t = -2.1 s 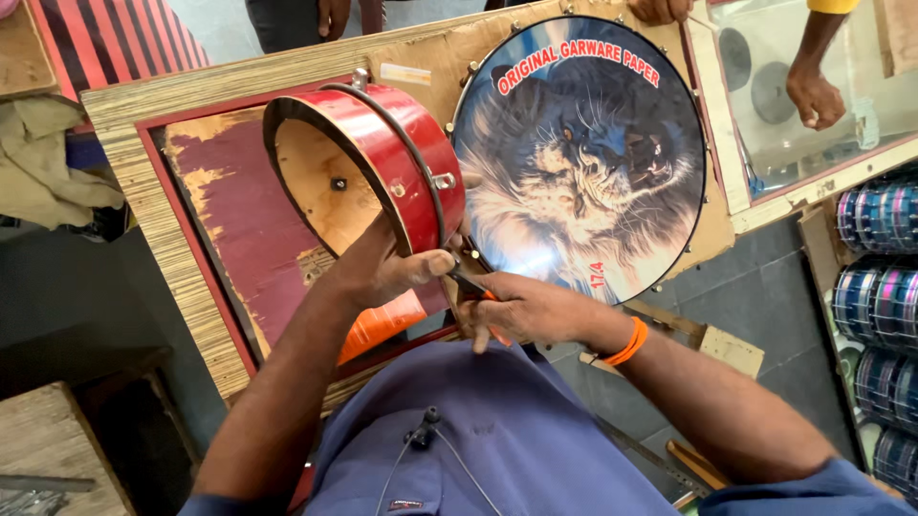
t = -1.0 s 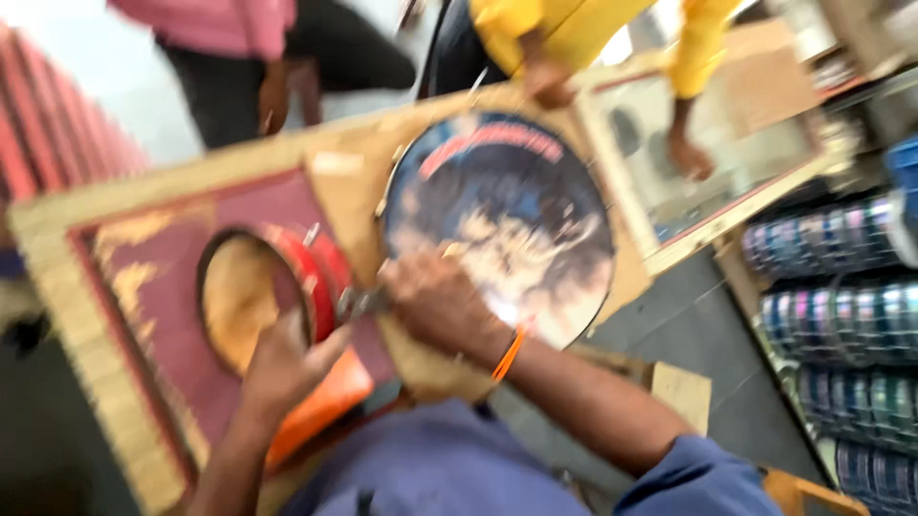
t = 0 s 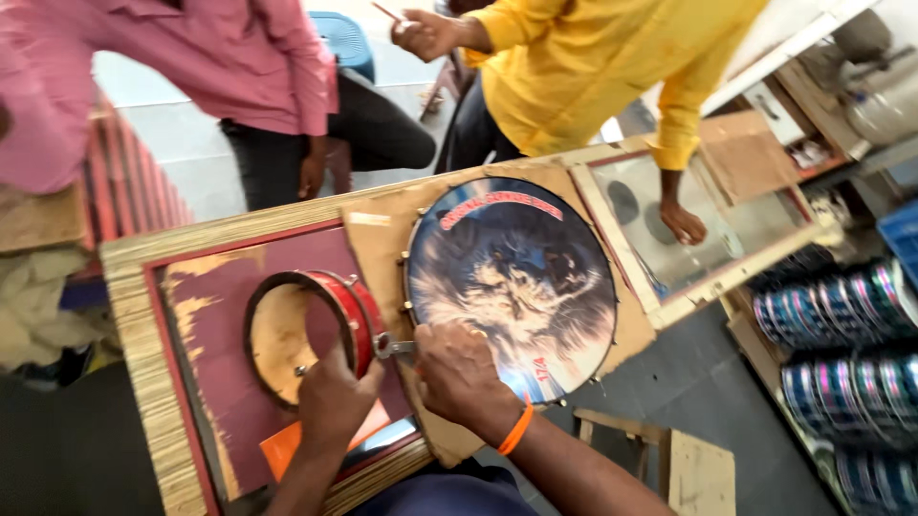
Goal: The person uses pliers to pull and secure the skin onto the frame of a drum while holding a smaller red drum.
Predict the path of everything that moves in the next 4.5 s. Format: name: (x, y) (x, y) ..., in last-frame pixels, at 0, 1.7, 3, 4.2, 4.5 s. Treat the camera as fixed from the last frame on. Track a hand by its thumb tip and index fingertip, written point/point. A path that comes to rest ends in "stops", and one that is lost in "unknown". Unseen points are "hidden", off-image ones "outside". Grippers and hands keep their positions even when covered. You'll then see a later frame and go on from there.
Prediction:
small red drum shell: (313, 337) (286, 356) (293, 303) (289, 295) (279, 292)
orange-handled pliers: (402, 345) hidden (467, 378) (402, 365) (398, 369)
left hand: (378, 361)/(353, 332) (314, 368)/(299, 357) (327, 320)/(305, 307) (329, 323)/(316, 310) (324, 325)/(316, 311)

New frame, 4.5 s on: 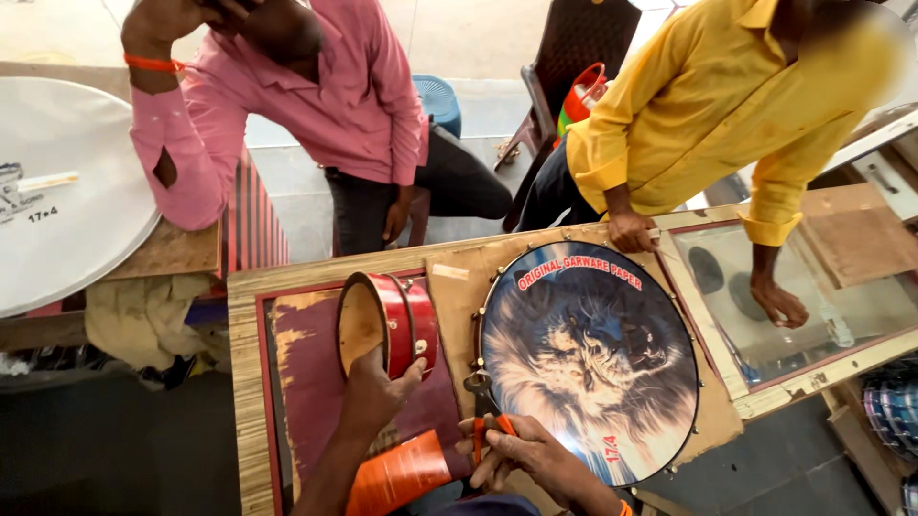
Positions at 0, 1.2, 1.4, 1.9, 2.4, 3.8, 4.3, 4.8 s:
small red drum shell: (387, 327) (404, 355) (404, 355) (408, 359) (411, 352) (412, 373) (395, 371) (378, 382)
orange-handled pliers: (485, 413) (483, 424) (484, 421) (485, 426) (488, 417) (487, 439) (488, 404) (474, 370)
left hand: (423, 362)/(416, 347) (446, 409)/(434, 387) (447, 410)/(435, 389) (449, 414)/(442, 393) (457, 408)/(441, 389) (472, 403)/(485, 379) (470, 385)/(470, 374) (428, 335)/(451, 353)
right hand: (490, 436)/(466, 434) (498, 433)/(491, 442) (501, 433)/(495, 444) (495, 436)/(493, 451) (485, 423)/(489, 447) (479, 451)/(482, 462) (493, 423)/(492, 413) (491, 366)/(497, 356)

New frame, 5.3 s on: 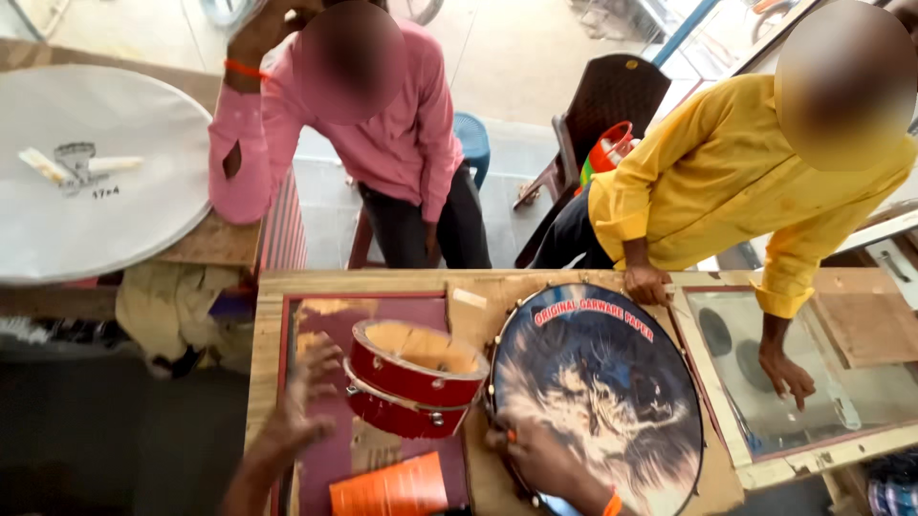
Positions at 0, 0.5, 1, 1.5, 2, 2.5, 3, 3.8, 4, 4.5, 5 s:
small red drum shell: (413, 378) (414, 359) (415, 346) (414, 377) (385, 414) (405, 416) (449, 398) (484, 380) (484, 388) (477, 401) (480, 407)
orange-handled pliers: (501, 426) (484, 455) (488, 437) (489, 433) (496, 422) (445, 453) (498, 415) (544, 390) (543, 397) (528, 408) (529, 409)
left hand: (331, 431)/(319, 353) (339, 360)/(360, 304) (345, 333)/(364, 304) (371, 335)/(358, 333) (362, 357)/(350, 366) (357, 373)/(361, 367) outside/(355, 480) outside/(421, 490) outside/(411, 487) (370, 482)/(370, 460) (346, 472)/(356, 463)
right hand: (496, 448)/(505, 442) (469, 469)/(473, 476) (474, 454)/(489, 473) (499, 437)/(507, 427) (490, 438)/(496, 428) (438, 477)/(447, 446) (480, 425)/(483, 434) (523, 399)/(527, 412) (519, 400)/(516, 411) (513, 415)/(522, 431) (515, 420)/(521, 434)

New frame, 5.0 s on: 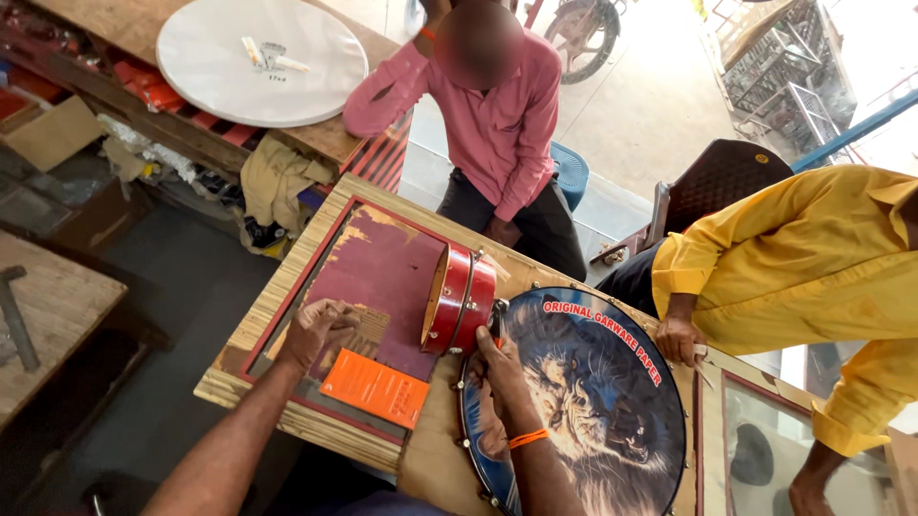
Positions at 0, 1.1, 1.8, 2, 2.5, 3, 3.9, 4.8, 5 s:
small red drum shell: (459, 301) (458, 301) (456, 297) (453, 295) (440, 283) (444, 287) (438, 269) stops
orange-handled pliers: (498, 327) (496, 327) (493, 324) (489, 323) (480, 320) (485, 324) (484, 355) (458, 354) (453, 359)
left hand: (340, 303)/(350, 310) (338, 303)/(350, 312) (332, 300)/(345, 302) (334, 293)/(347, 295) (429, 327)/(436, 305) (435, 333)/(442, 308) (440, 269)/(427, 290) (453, 266)/(445, 286) (455, 275)/(449, 289)
right hand: (481, 328)/(481, 345) (479, 329)/(477, 343) (476, 324)/(476, 345) (474, 321)/(472, 337) (464, 319)/(458, 338) (469, 321)/(467, 341) (470, 365)/(456, 360) (450, 356)/(435, 369) (449, 363)/(435, 381)

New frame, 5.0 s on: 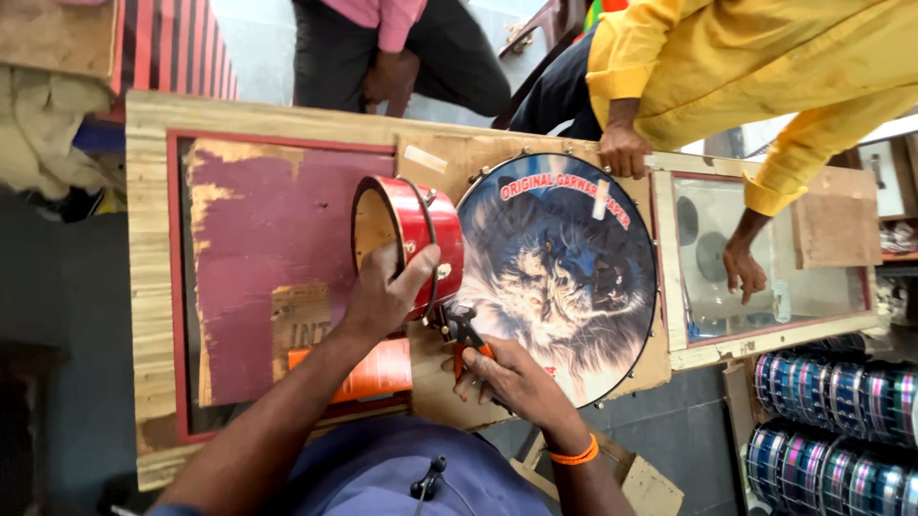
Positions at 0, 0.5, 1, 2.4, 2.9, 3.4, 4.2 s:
small red drum shell: (407, 247) (410, 234) (418, 226) (417, 250) (416, 256) (410, 244) (414, 263)
orange-handled pliers: (469, 338) (477, 356) (481, 352) (471, 342) (470, 346) (469, 352) (487, 356)
left hand: (435, 255)/(432, 268) (447, 278)/(432, 257) (446, 279)/(432, 256) (440, 323)/(439, 277) (430, 341)/(444, 300) (462, 311)/(478, 284) (485, 344)/(482, 289)
right hand: (470, 352)/(460, 369) (477, 370)/(469, 383) (481, 368)/(474, 375) (475, 359)/(469, 372) (474, 358)/(470, 379) (466, 347)/(466, 369) (473, 364)/(469, 360)

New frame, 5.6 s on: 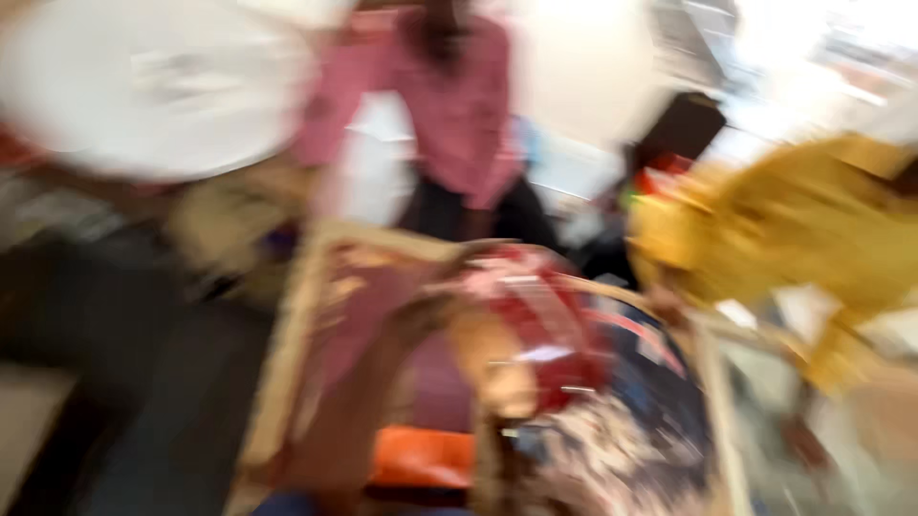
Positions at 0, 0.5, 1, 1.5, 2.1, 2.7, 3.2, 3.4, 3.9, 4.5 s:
small red drum shell: (524, 333) (590, 299) (438, 333) (507, 342) (516, 325) (457, 332) (466, 336) (474, 324) (503, 318) (495, 322)
orange-handled pliers: hidden hidden (487, 419) (502, 453) (509, 456) (528, 435) (506, 482) (531, 471) (504, 456) (506, 455)
left hand: (516, 263)/(541, 231) (552, 278)/(560, 229) (419, 301)/(395, 293) (444, 300)/(486, 299) (532, 389)/(563, 379) (522, 380)/(515, 375) (476, 333)/(518, 346) (488, 347)/(527, 345) (527, 394)/(544, 374) (532, 403)/(542, 367)
right hand: (449, 440)/(445, 442) (406, 402)/(406, 395) (488, 424)/(488, 414) (492, 463)/(494, 487) (511, 458)/(471, 481) (527, 442)/(530, 431) (500, 496)/(482, 499) (511, 492)/(485, 496) (501, 478)/(478, 478) (502, 474)/(498, 497)

